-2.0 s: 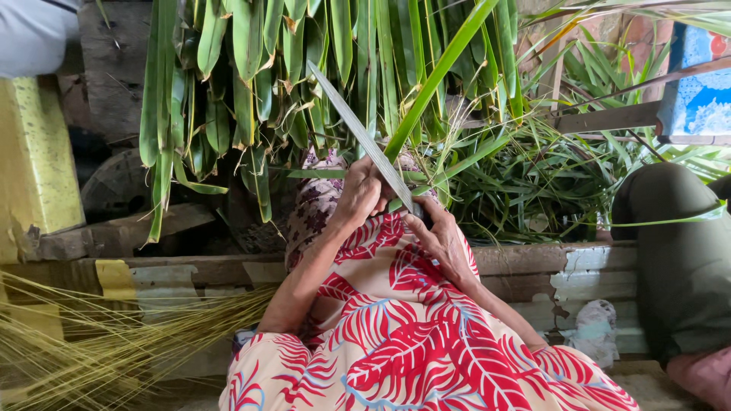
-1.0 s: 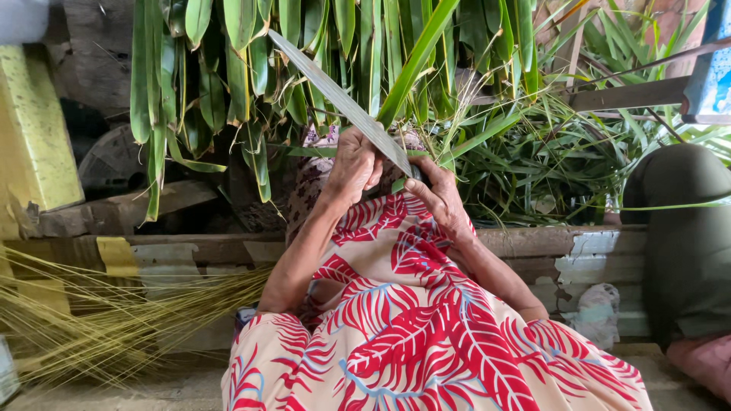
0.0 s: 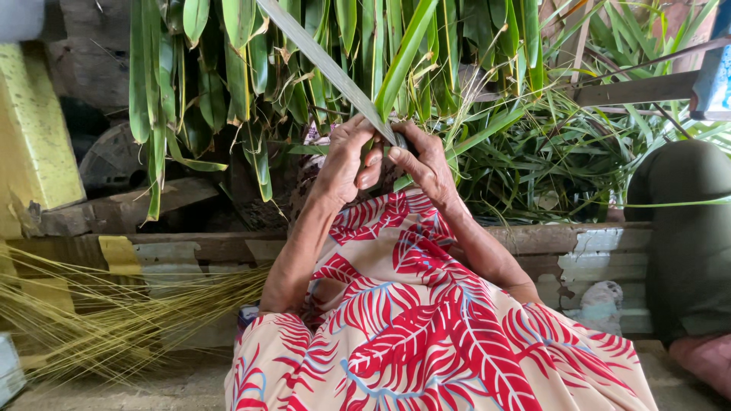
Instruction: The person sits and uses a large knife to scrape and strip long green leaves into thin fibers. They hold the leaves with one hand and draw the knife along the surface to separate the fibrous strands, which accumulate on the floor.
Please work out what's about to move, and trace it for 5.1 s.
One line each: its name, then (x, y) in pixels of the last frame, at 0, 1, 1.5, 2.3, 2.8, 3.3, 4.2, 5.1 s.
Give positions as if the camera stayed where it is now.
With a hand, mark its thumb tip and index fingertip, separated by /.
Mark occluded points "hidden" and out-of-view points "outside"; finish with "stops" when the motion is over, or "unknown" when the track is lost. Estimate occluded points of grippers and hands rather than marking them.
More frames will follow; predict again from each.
large knife with dark handle: (340, 80) (327, 81) (339, 115) (435, 44) (384, 50) (388, 43) (415, 43) (455, 45)
long green palm leaf: (404, 57) (414, 55) (435, 68) (448, 71) (423, 72) (412, 91) (428, 91) (435, 105)
left hand: (377, 119)/(380, 137) (374, 126)/(382, 137) (381, 149)/(383, 162) (370, 179)/(368, 203) (414, 140)/(415, 138) (372, 167)/(373, 162) (385, 143)/(392, 142) (432, 122)/(424, 118)
right hand: (387, 149)/(383, 134) (390, 155)/(396, 129) (393, 186)/(381, 129) (437, 107)/(437, 63) (406, 131)/(415, 75) (416, 124)/(416, 80) (430, 125)/(432, 79) (447, 121)/(469, 65)

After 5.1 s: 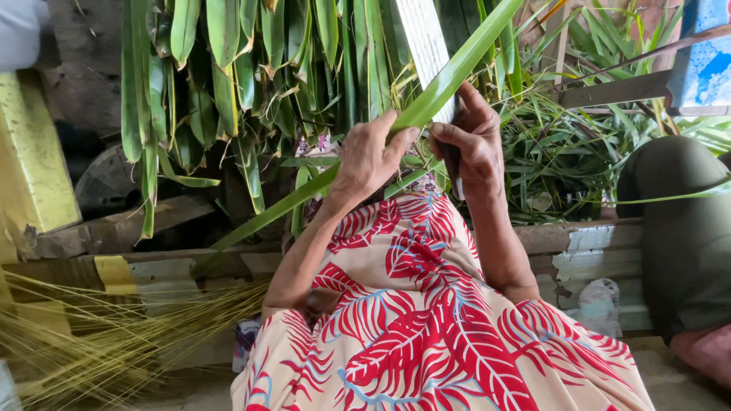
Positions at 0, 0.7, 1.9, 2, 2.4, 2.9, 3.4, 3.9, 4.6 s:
large knife with dark handle: (431, 57) (512, 52) (545, 98) (482, 94) (551, 108) (452, 102) (554, 81) (438, 98) (436, 92)
long green palm leaf: (417, 114) (390, 122) (445, 118) (444, 115) (439, 100) (429, 140) (432, 163) (428, 157) (420, 143)
left hand: (414, 130)/(407, 127) (327, 172)/(331, 185) (440, 117)/(449, 115) (436, 110)/(442, 107) (427, 100)/(431, 94) (438, 128)/(441, 127) (422, 162)/(421, 159) (432, 151)/(433, 144) (403, 156)/(407, 152)
right hand: (429, 129)/(446, 75) (499, 96)/(507, 51) (501, 183)/(536, 125) (475, 183)/(506, 124) (495, 194)/(529, 151) (442, 172)/(460, 121) (524, 131)/(544, 95) (441, 161)/(450, 131) (432, 154)/(442, 118)

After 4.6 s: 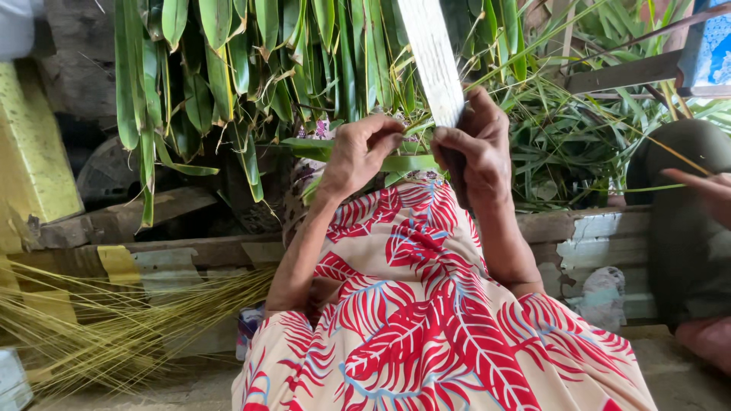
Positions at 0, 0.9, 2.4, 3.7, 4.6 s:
large knife with dark handle: (436, 69) (544, 43) (356, 107) (411, 75) (438, 68)
long green palm leaf: (420, 126) (428, 122) (415, 114) (430, 81) (401, 112)
left hand: (403, 139)/(407, 134) (397, 150)/(403, 149) (394, 146)/(401, 155) (402, 131)/(402, 135) (370, 161)/(377, 156)
right hand: (432, 134)/(442, 96) (508, 86)/(529, 60) (410, 194)/(403, 131) (417, 137)/(426, 85) (434, 112)/(440, 56)

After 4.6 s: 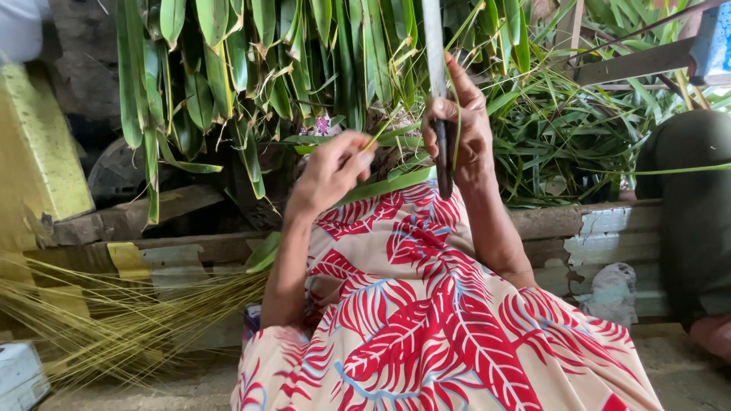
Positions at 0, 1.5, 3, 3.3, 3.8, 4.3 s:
large knife with dark handle: (436, 63) (443, 66) (494, 58) (506, 59) (537, 64) (571, 42)
long green palm leaf: (400, 108) (420, 114) (468, 79) (466, 89) (435, 117) (378, 81)
left hand: (369, 158)/(376, 153) (393, 136)/(392, 148) (469, 83)/(474, 81) (458, 99)/(462, 107) (390, 133)/(393, 138) (340, 72)/(349, 77)
right hand: (432, 107)/(439, 51) (445, 122)/(447, 65) (482, 114)/(499, 53) (499, 109)/(500, 45) (538, 76)/(542, 21) (540, 84)/(582, 23)

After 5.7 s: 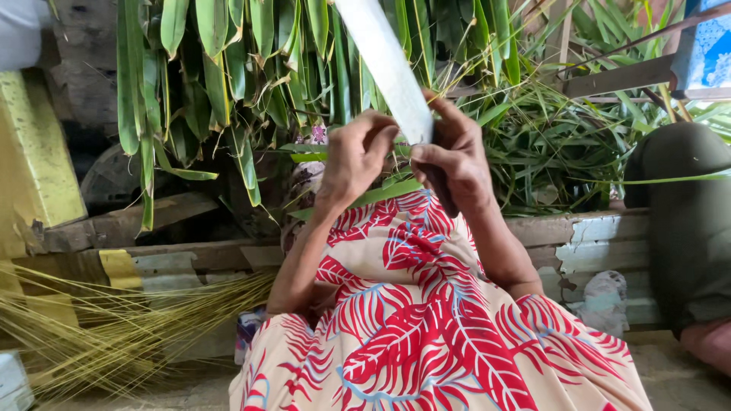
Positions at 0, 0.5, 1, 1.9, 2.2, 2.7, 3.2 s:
large knife with dark handle: (394, 78) (400, 81) (414, 75) (384, 91) (409, 82) (409, 79) (431, 70)
long green palm leaf: (434, 100) (436, 93) (409, 133) (424, 95) (433, 80) (404, 124) (406, 133)
left hand: (391, 130)/(395, 127) (393, 136)/(395, 133) (387, 146)/(391, 146) (390, 131)/(393, 129) (391, 137)/(394, 135) (382, 153)/(386, 152) (382, 165)/(388, 154)
right hand: (411, 155)/(415, 93) (407, 143)/(411, 114) (413, 133)/(420, 99) (401, 157)/(407, 110) (417, 144)/(420, 94) (418, 138)/(422, 86) (432, 120)/(435, 66)

